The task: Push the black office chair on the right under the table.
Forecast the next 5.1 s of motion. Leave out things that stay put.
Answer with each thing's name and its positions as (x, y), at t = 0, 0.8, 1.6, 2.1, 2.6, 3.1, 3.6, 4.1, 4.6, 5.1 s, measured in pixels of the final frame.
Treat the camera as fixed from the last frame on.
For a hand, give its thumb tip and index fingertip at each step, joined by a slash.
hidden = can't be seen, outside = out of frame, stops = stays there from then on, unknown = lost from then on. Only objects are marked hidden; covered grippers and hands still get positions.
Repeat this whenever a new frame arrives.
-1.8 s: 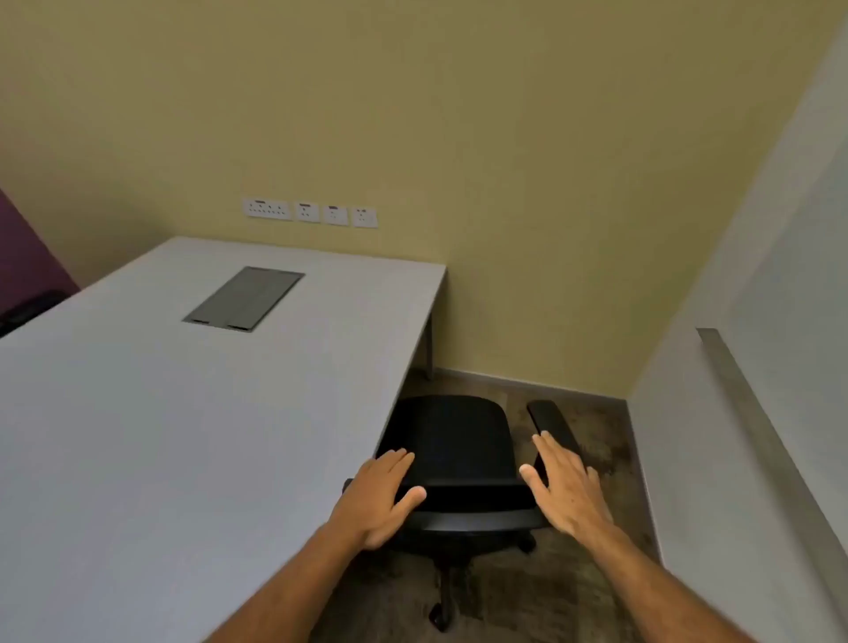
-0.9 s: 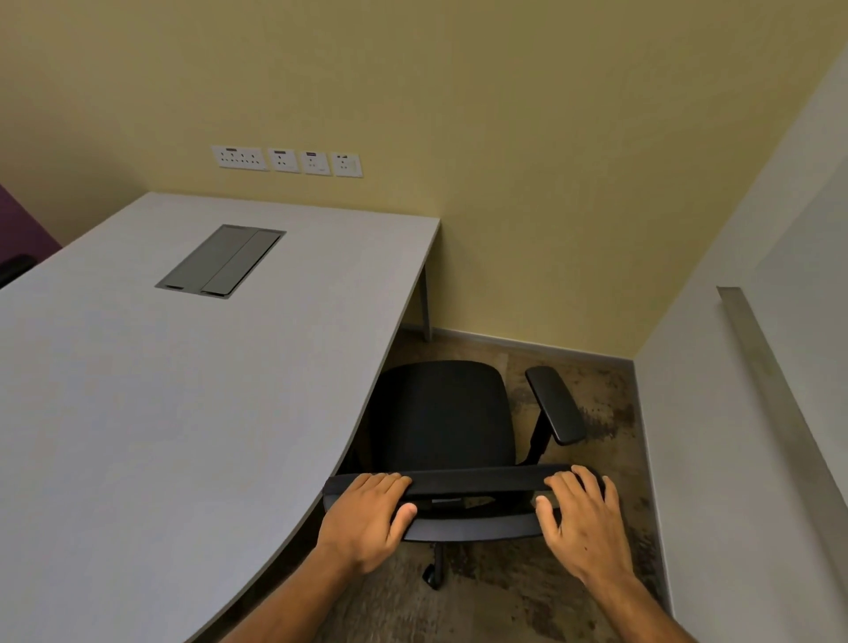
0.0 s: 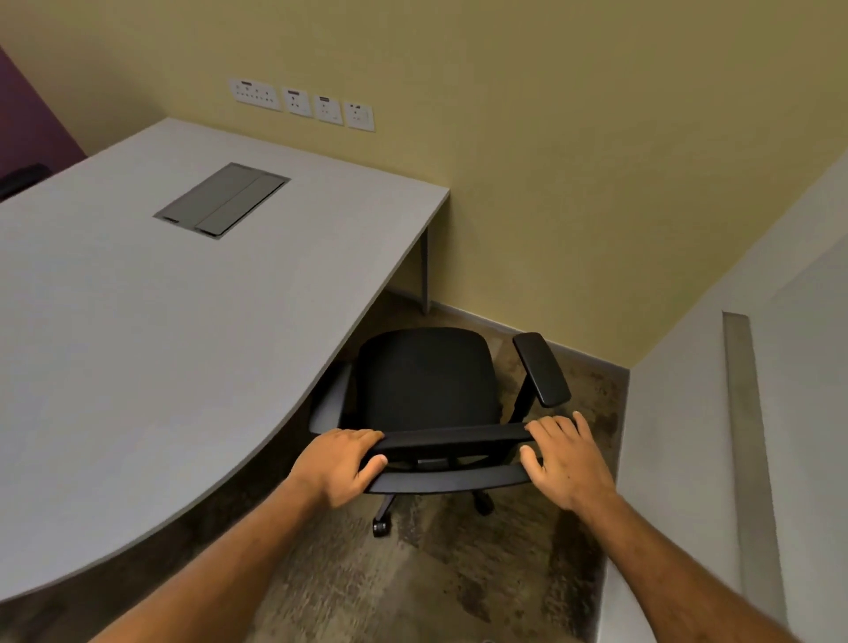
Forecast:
black office chair: (435, 427) (456, 326) (495, 281) (498, 276) (490, 259) (442, 299) (431, 326) (465, 324) (465, 324) (473, 311)
left hand: (388, 452)/(387, 433) (461, 344)/(440, 353) (538, 286)/(519, 298) (536, 277)/(516, 295) (488, 210)/(477, 208) (472, 239)/(458, 229) (470, 264)/(454, 254) (441, 232)/(418, 228) (532, 275)/(492, 278) (522, 277)/(492, 283)
right hand: (528, 448)/(531, 436) (548, 308)/(538, 301) (553, 239)/(538, 237) (553, 239)/(540, 237) (497, 208)/(493, 210) (461, 240)/(459, 248) (457, 259)/(457, 268) (470, 214)/(458, 211) (537, 236)/(513, 233) (536, 241)/(525, 240)

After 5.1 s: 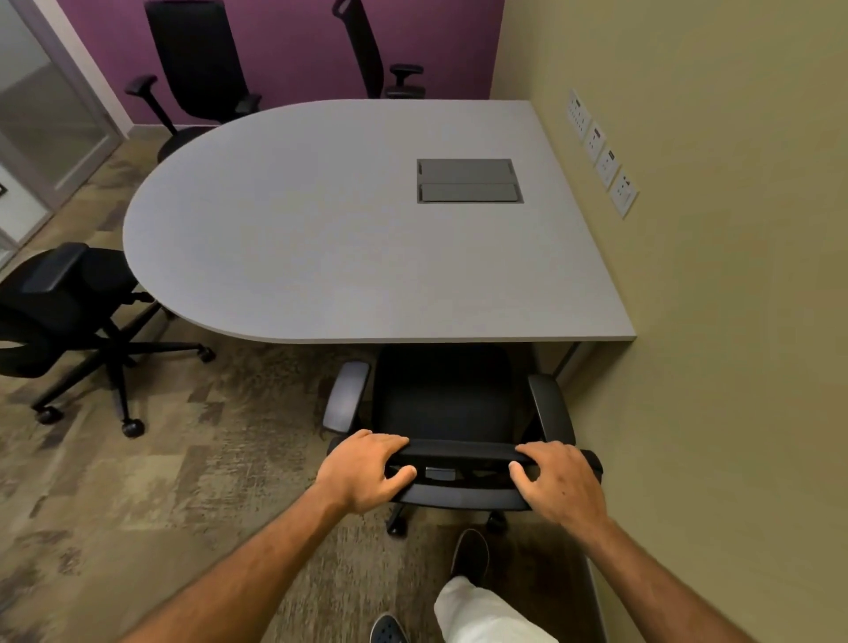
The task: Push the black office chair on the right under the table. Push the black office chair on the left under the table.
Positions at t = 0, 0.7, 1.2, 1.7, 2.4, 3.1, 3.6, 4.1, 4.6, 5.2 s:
black office chair: (450, 444) (475, 379) (466, 371) (484, 404) stops
black office chair: (73, 316) (73, 316) (73, 316) (73, 316) (73, 316) (73, 316) outside outside outside outside
left hand: (414, 464)/(408, 433) (458, 340)/(445, 337) (453, 319)/(440, 315) (341, 328)/(333, 308) outside outside outside outside outside (47, 266)/(70, 249)
right hand: (514, 466)/(518, 451) (531, 332)/(533, 328) (522, 319)/(524, 317) (387, 309)/(389, 295) (7, 335)/(23, 311) outside outside outside outside (55, 258)/(51, 268)

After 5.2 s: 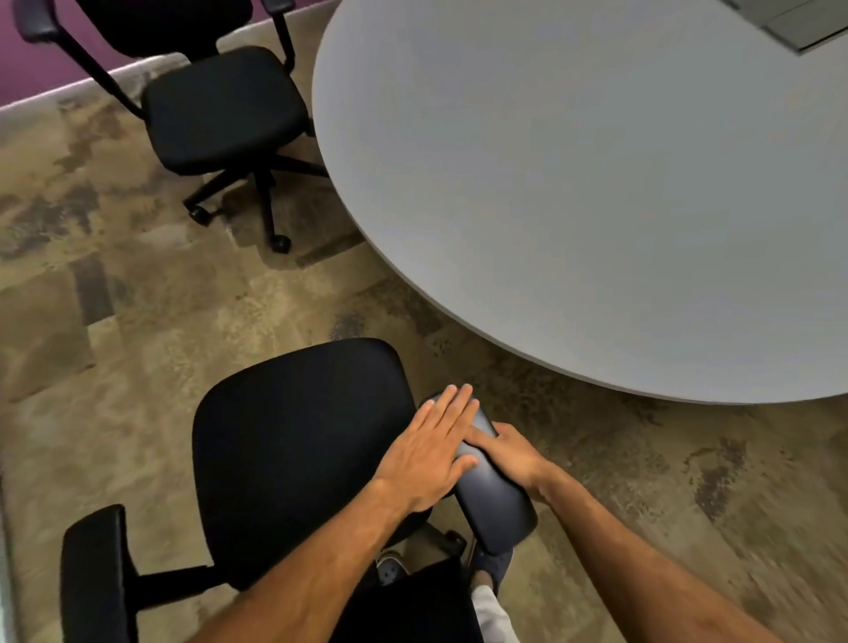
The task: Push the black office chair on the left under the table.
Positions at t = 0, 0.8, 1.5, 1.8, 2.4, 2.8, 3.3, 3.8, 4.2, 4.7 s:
black office chair: (325, 510) (314, 536) outside outside outside outside (465, 555) (490, 463) (470, 483) (474, 419)
left hand: (476, 452)/(471, 397) (434, 492)/(432, 434) outside outside outside outside (403, 481)/(396, 462) (449, 370)/(430, 389) (445, 418)/(424, 436) (442, 332)/(421, 356)
right hand: (459, 429)/(460, 451) (476, 482)/(489, 453) outside outside outside outside outside/(665, 588) (749, 505)/(716, 483) (742, 546)/(700, 510) (717, 483)/(680, 454)

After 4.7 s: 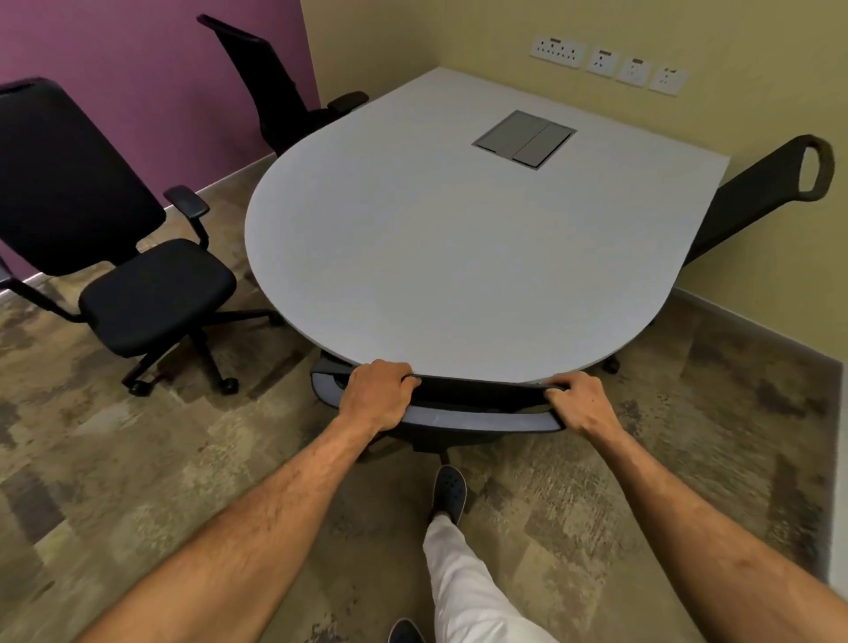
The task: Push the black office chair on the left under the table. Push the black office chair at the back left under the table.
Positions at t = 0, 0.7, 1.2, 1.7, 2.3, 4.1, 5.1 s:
black office chair: (444, 408) (479, 382) (489, 384) (477, 445) stops
black office chair: (122, 259) (122, 259) (122, 259) (122, 259) (122, 259) (85, 225) outside
left hand: (415, 372)/(408, 389) (447, 346)/(447, 360) (463, 364)/(451, 354) (243, 302)/(242, 296) (2, 269)/(8, 267) (23, 259)/(37, 270) (1, 165)/(16, 174)
right hand: (552, 392)/(538, 389) (579, 372)/(560, 364) (570, 380)/(557, 362) (322, 281)/(329, 262) (90, 251)/(102, 241) (28, 279)/(36, 291) outside/(15, 245)

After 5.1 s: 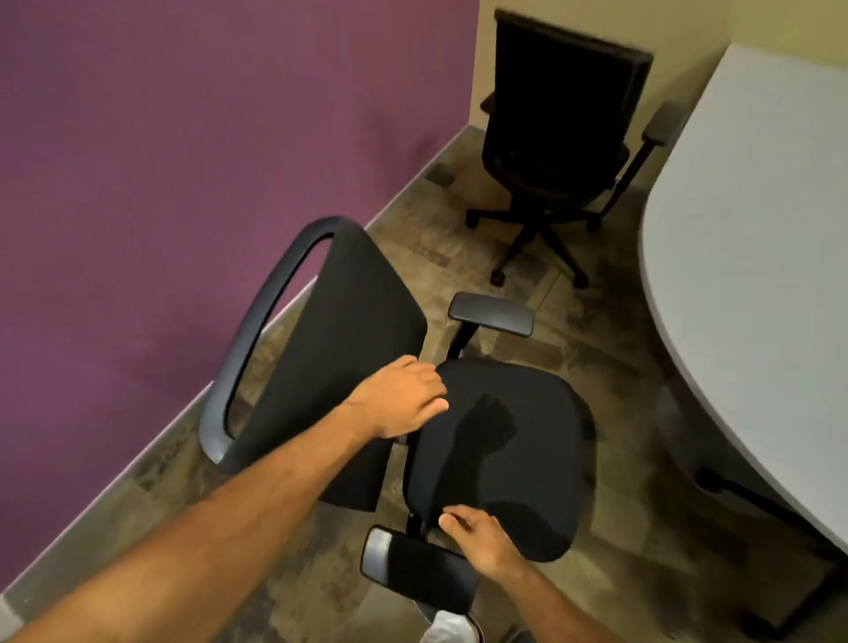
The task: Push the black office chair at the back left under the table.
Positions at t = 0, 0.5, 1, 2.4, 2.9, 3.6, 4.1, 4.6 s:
black office chair: (411, 431) (411, 431) (391, 397) (610, 357) (609, 327) (608, 319) (634, 310) (662, 301)
left hand: (444, 402)/(435, 396) (337, 348)/(346, 328) (308, 307)/(343, 320) (598, 268)/(596, 266) (610, 237)/(607, 243) (611, 219)/(607, 228) (649, 200)/(647, 208) (691, 193)/(677, 202)
right hand: (437, 519)/(440, 516) (314, 423)/(341, 396) (288, 399)/(322, 338) (615, 339)/(618, 344) (654, 349)/(657, 364) (649, 331)/(648, 346) (693, 318)/(683, 333) (744, 298)/(739, 321)

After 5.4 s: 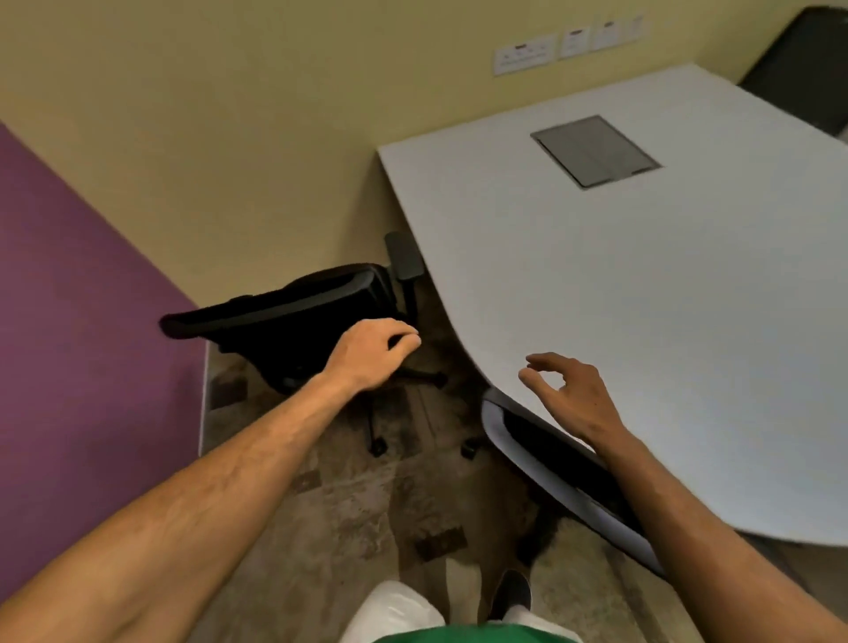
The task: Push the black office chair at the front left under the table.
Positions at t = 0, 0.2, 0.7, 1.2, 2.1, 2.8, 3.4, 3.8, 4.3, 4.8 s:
black office chair: (318, 331) (318, 331) (297, 314) (291, 272) (330, 283) (334, 298) (294, 271) (235, 293) (207, 299) (229, 272)
left hand: (416, 336)/(418, 333) (295, 301)/(298, 300) (249, 263)/(257, 258) (319, 226)/(325, 224) (393, 245)/(398, 252) (399, 263)/(398, 273) (320, 264)/(321, 270) (240, 299)/(247, 311) (177, 292)/(189, 295) (195, 262)/(205, 266)
right hand: (524, 368)/(523, 360) (424, 325)/(427, 317) (319, 269)/(334, 265) (373, 229)/(376, 229) (387, 261)/(402, 243) (392, 281)/(405, 262) (336, 267)/(346, 272) (277, 272)/(300, 294) (232, 294)/(261, 298) (241, 268)/(268, 281)

